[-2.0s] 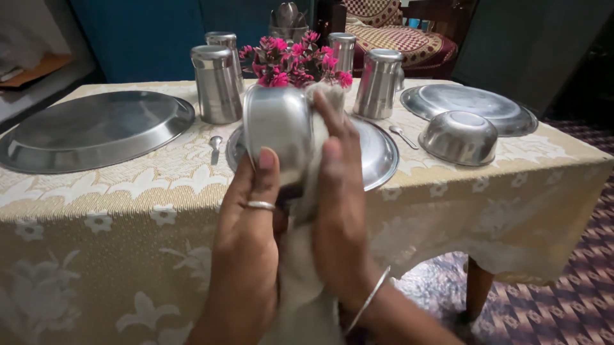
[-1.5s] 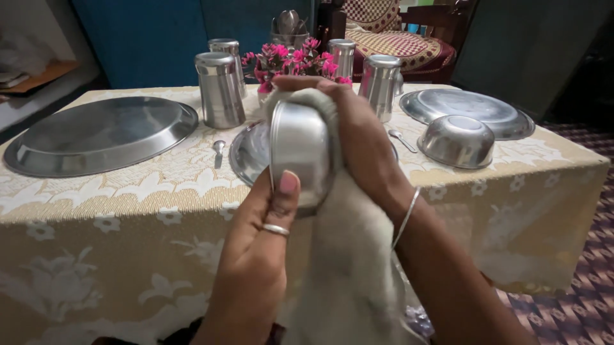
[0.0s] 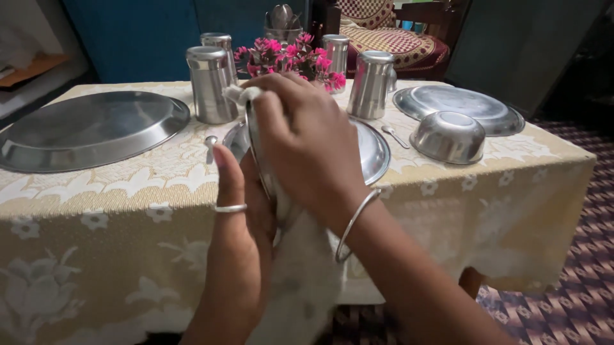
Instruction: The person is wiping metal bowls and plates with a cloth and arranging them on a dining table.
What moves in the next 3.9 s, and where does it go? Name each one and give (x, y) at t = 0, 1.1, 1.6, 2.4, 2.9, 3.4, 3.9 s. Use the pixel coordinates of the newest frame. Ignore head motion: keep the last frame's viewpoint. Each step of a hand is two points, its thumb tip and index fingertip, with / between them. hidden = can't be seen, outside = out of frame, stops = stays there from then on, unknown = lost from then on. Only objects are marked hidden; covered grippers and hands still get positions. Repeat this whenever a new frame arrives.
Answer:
small steel bowl: (267, 163) (269, 150) (297, 177) (284, 197) (286, 150) (299, 103) (327, 114)
off-white cloth: (305, 259) (311, 254) (330, 231) (320, 250) (320, 240) (334, 236) (335, 208)
left hand: (212, 152)/(288, 129) (238, 156)/(273, 149) (282, 163)/(305, 175) (256, 143)/(268, 193) (219, 123)/(252, 149) (325, 123)/(325, 123) (315, 122)/(346, 137)
right hand: (266, 91)/(252, 87) (307, 115)/(266, 110) (282, 94)/(259, 127) (270, 130)/(281, 143) (319, 148)/(301, 158) (338, 112)/(318, 122) (362, 76)/(309, 58)

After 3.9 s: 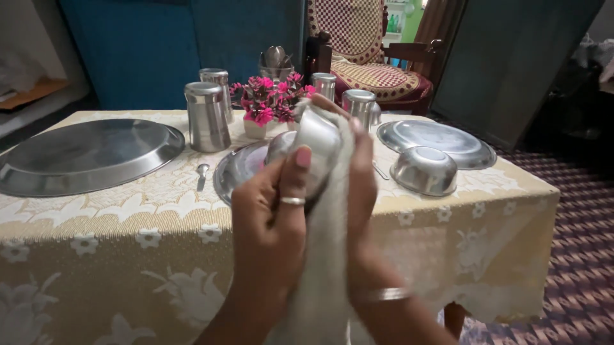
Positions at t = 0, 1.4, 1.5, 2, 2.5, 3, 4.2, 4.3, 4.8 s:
small steel bowl: (315, 151) (267, 185) (256, 192) (249, 166) (265, 164) (255, 176) (314, 104) (311, 93) (310, 91)
off-white cloth: (324, 235) (299, 246) (293, 265) (265, 245) (285, 279) (284, 264) (339, 204) (342, 197) (320, 189)
left hand: (304, 159)/(332, 170) (251, 151)/(292, 149) (239, 154)/(275, 147) (212, 141)/(269, 152) (229, 146)/(268, 158) (229, 139)/(273, 146) (283, 78)/(324, 100) (283, 68)/(329, 90) (287, 66)/(318, 91)
right hand: (346, 118)/(300, 103) (272, 102)/(287, 134) (248, 128)/(270, 159) (255, 202)/(246, 183) (240, 221)/(261, 196) (246, 250)/(262, 172) (303, 134)/(299, 118) (306, 127)/(302, 89) (337, 100)/(326, 121)

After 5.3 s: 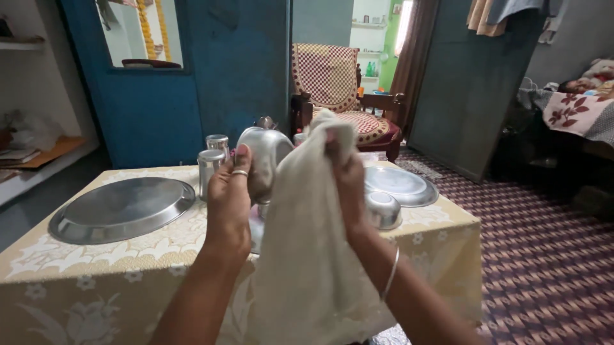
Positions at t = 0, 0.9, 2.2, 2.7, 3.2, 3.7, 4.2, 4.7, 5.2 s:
small steel bowl: (264, 161) (296, 170) (283, 171) (265, 151) (275, 161) (278, 156) (277, 160) (279, 153) (274, 184)
off-white cloth: (312, 235) (306, 232) (288, 229) (278, 231) (298, 242) (293, 229) (291, 235) (284, 241) (328, 241)
left hand: (244, 149)/(261, 161) (293, 198)/(304, 185) (283, 182)/(293, 166) (250, 158)/(273, 153) (263, 165)/(283, 163) (268, 166)/(287, 162) (276, 169)/(290, 156) (263, 156)/(283, 147) (243, 147)/(270, 155)
right hand: (310, 153)/(299, 155) (318, 141)/(306, 138) (295, 171)/(291, 141) (305, 158)/(287, 140) (309, 153)/(284, 159) (303, 124)/(274, 128) (290, 132)/(279, 118) (303, 159)/(303, 130) (296, 131)/(281, 163)

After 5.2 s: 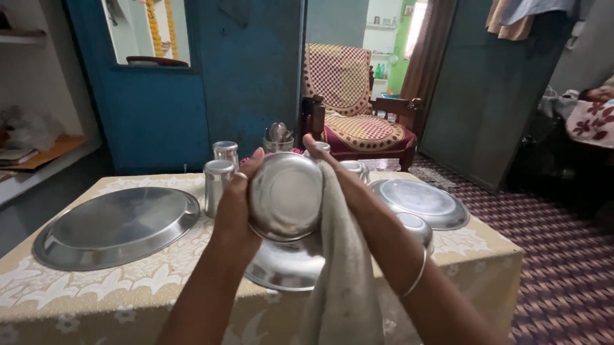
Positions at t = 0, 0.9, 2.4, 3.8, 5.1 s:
small steel bowl: (286, 196) (278, 179) (274, 175) (283, 176) (262, 183)
off-white cloth: (343, 259) (269, 269) (276, 284) (279, 275) (268, 279)
left hand: (254, 155)/(282, 164) (266, 160)/(265, 151) (240, 150)/(274, 167) (259, 153)/(288, 171) (237, 160)/(269, 164)
right hand: (311, 138)/(293, 173) (264, 219)/(270, 194) (261, 205)/(253, 179) (284, 208)/(291, 189) (251, 220)/(252, 176)

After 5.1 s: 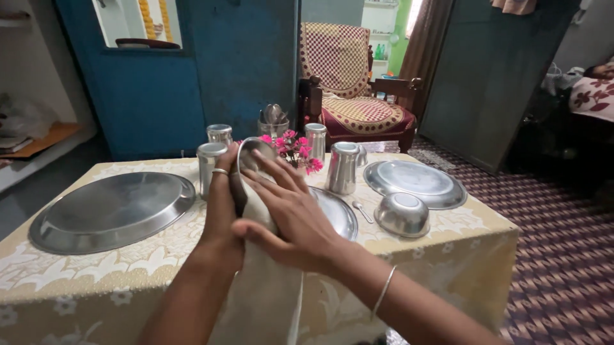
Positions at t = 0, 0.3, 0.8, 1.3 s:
small steel bowl: (257, 172) (252, 185) (267, 184) (273, 189)
off-white cloth: (266, 273) (266, 276) (272, 277) (275, 282)
left hand: (230, 149)/(264, 153) (217, 165)/(245, 163) (236, 166)/(263, 180) (245, 167)/(269, 184)
right hand: (246, 212)/(246, 166) (241, 238)/(258, 207) (266, 207)/(274, 205) (271, 217)/(273, 203)

